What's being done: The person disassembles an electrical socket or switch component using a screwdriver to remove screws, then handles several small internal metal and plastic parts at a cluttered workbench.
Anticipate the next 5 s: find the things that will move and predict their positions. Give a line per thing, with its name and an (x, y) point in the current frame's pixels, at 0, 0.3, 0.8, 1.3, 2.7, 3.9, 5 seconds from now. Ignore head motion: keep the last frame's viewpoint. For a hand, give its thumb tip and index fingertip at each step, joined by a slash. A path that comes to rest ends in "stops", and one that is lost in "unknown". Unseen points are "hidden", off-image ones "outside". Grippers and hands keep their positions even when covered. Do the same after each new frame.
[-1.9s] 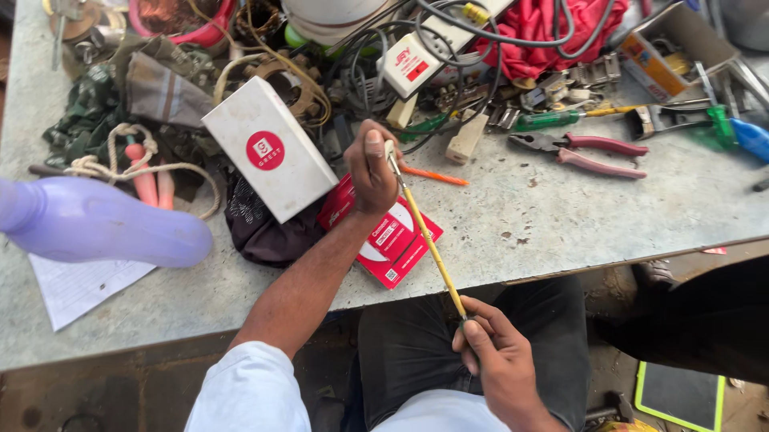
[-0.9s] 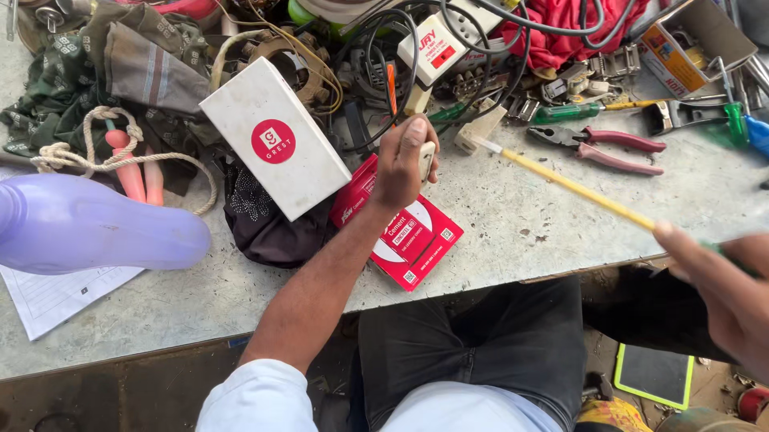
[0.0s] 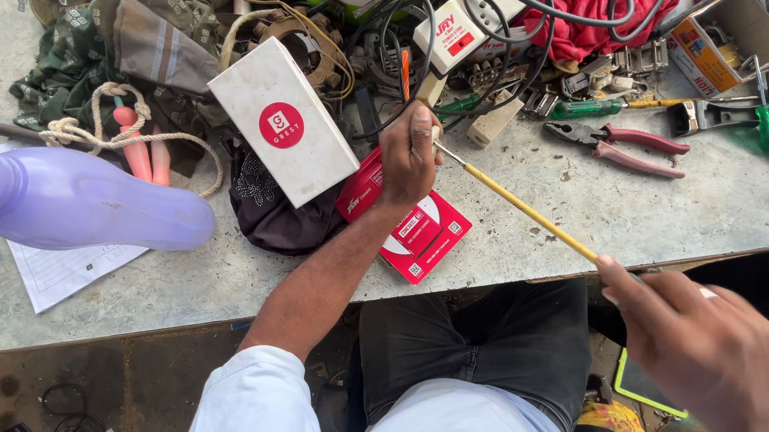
small cream ceramic socket piece: (434, 138) (384, 124) (378, 125) (371, 121) (398, 96) hidden hidden
long yellow screwdriver with green handle: (565, 238) (568, 193) (570, 168) stops
red JSW Cement notepad: (408, 224) (408, 224) (408, 224) (408, 224) (508, 221) (173, 24) (179, 33)
orange pen: (405, 77) (405, 93) (407, 94) (424, 149) (529, 132) (181, 0) hidden
left hand: (421, 111)/(436, 135) (351, 93)/(380, 111) (334, 90)/(373, 109) (324, 84)/(368, 102) (378, 74)/(402, 96) (470, 136)/(456, 98) (447, 108)/(440, 116)
right hand: (635, 308)/(609, 268) (604, 231)/(611, 217) (418, 169)/(407, 152) (434, 201)/(433, 190) (528, 158)/(537, 172) outside (456, 220)/(456, 198)

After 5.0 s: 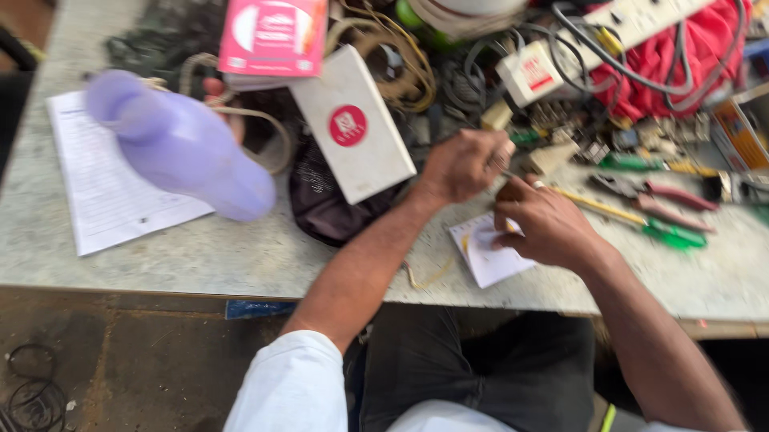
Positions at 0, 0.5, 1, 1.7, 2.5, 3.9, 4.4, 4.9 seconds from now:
red JSW Cement notepad: (274, 30) (274, 30) (274, 30) (274, 30) (274, 30) hidden (231, 58) (231, 58)
small white paper slip: (490, 248) (481, 80) (390, 30) outside outside hidden outside outside
white Grest box with red logo: (351, 125) (351, 125) (351, 125) (351, 125) (351, 125) (351, 125) (351, 125) (355, 93)
left hand: (511, 143)/(499, 149) (517, 149)/(502, 164) (520, 177)/(512, 168) (519, 194)/(514, 165) (522, 193)/(523, 166) (515, 162)/(525, 168) (525, 195)/(516, 188) (518, 186)/(514, 179)
right hand: (497, 248)/(502, 228) (491, 63)/outside outside outside outside unknown

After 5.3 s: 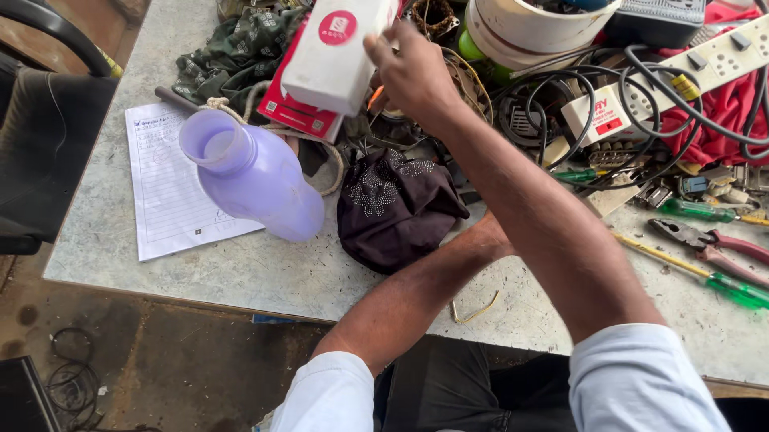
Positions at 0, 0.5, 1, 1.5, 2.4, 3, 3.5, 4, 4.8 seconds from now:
small cream ceramic socket piece: hidden (576, 216) (534, 219) (552, 223) (604, 256) (572, 240) (402, 283) (528, 210) (542, 218)
long yellow screwdriver with green handle: (673, 262) (673, 262) (673, 262) (673, 262) (673, 262) (673, 262) (673, 262) (673, 262) (634, 284)
white Grest box with red logo: (339, 42) (346, 77) stops
left hand: (571, 245)/(574, 210) (580, 215)/(575, 215) (550, 182)/(546, 211) (564, 204)/(565, 210) (565, 195)/(550, 205) (569, 270)/(577, 234) (410, 296)/(400, 273) (544, 231)/(539, 208) (540, 193)/(553, 202)
right hand: (373, 42)/(382, 38) (661, 248)/(644, 221) (705, 306)/(721, 290) (656, 310)/(683, 291) (603, 270)/(617, 258) (577, 257)/(587, 220) (433, 333)/(443, 285) outside (657, 305)/(665, 298)

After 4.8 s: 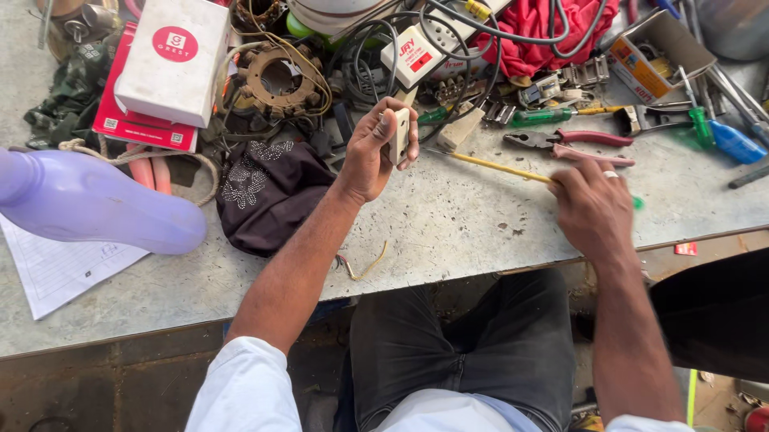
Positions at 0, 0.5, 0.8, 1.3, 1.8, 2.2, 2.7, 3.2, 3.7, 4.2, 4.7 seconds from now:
small cream ceramic socket piece: (400, 134) (401, 142) (405, 147) (401, 145) (405, 147) (416, 156) (411, 146) (403, 154) (388, 142) (385, 140) (381, 140)
long yellow screwdriver with green handle: (529, 175) (502, 215) (505, 202) (474, 223) (516, 203) (588, 160) (548, 198) (488, 230) (546, 204) (545, 168) (545, 168)
short screwdriver with green handle: (433, 115) (433, 115) (433, 115) (433, 115) (433, 115) (433, 115) (433, 115) (433, 115) (433, 115) (429, 127) (426, 136)
left hand: (384, 111)/(409, 117) (384, 109)/(411, 121) (391, 113)/(419, 122) (385, 134)/(406, 126) (385, 123)/(420, 127) (405, 125)/(443, 145) (407, 142)/(424, 133) (393, 141)/(424, 137) (371, 121)/(401, 124) (362, 118)/(396, 121) (359, 117)/(393, 122)
right hand: (551, 187)/(555, 178) (535, 249)/(526, 226) (548, 238)/(528, 212) (509, 269)/(493, 243) (567, 228)/(544, 211) (621, 188)/(628, 172) (574, 226)/(549, 205) (526, 273)/(508, 244) (581, 218)/(559, 208) (445, 119)/(436, 118) (430, 152)/(419, 133)

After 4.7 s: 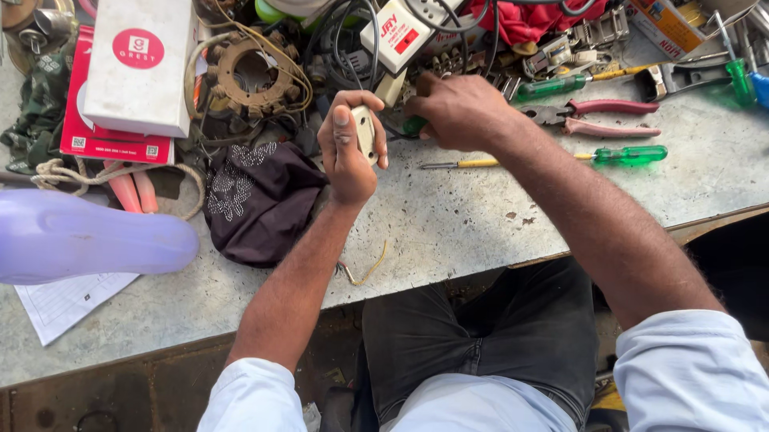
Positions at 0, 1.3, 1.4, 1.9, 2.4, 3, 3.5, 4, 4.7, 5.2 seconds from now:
small cream ceramic socket piece: (364, 134) (392, 139) (392, 142) (401, 142) (413, 155) (401, 145) (404, 149) (414, 160) (387, 147) (406, 146)
short screwdriver with green handle: (416, 122) (421, 189) (414, 193) (427, 186) (474, 155) (447, 185) (472, 163) (462, 152) (429, 180) (457, 149)
left hand: (335, 112)/(376, 112) (376, 137)/(404, 122) (377, 139)/(405, 123) (381, 125)/(418, 133) (408, 126)/(432, 149) (388, 130)/(412, 132) (392, 123)/(423, 141) (414, 136)/(431, 157) (366, 120)/(411, 134) (399, 116)/(425, 129)
right hand: (425, 136)/(411, 115) (420, 206)/(416, 176) (416, 209)/(410, 176) (431, 193)/(423, 166) (479, 166)/(446, 154) (439, 190)/(422, 158) (451, 171)/(434, 150) (470, 159)/(458, 144) (432, 173)/(416, 153) (458, 166)/(439, 138)

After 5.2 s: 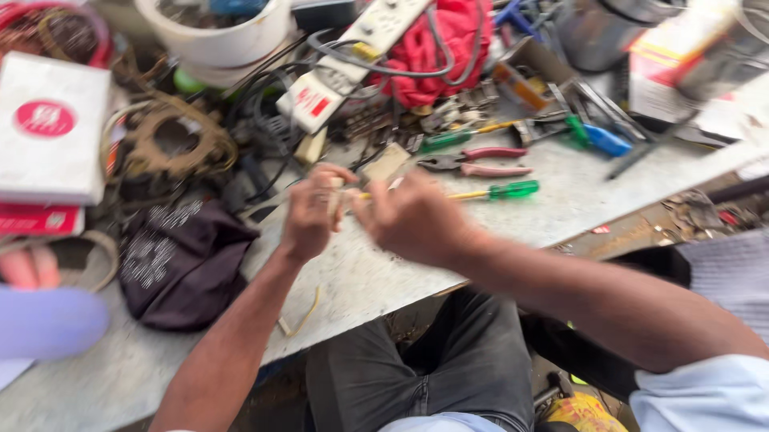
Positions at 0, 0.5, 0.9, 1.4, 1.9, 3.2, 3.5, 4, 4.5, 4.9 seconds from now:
small cream ceramic socket piece: (335, 200) (333, 193) (332, 189) (316, 202) (316, 204) (308, 202) (316, 208) (290, 209) (308, 207) (312, 214)
short screwdriver with green handle: (375, 198) (362, 196) (368, 261) (375, 243) (360, 246) (350, 238) (359, 231) (347, 259) (346, 235) (357, 229)
left hand: (326, 175)/(350, 185) (332, 174)/(338, 176) (338, 199)/(347, 184) (291, 174)/(333, 185) (290, 184)/(328, 188) (287, 184)/(313, 191) (298, 193)/(321, 198) (257, 195)/(294, 191) (302, 187)/(317, 191) (294, 198)/(318, 201)
right hand: (383, 213)/(363, 192) (379, 217)/(366, 203) (364, 278)/(347, 266) (375, 260)/(362, 239) (359, 259)/(345, 238) (355, 245)/(344, 228) (352, 238)/(343, 234) (340, 245)/(321, 240) (350, 240)/(330, 222) (345, 236)/(332, 230)

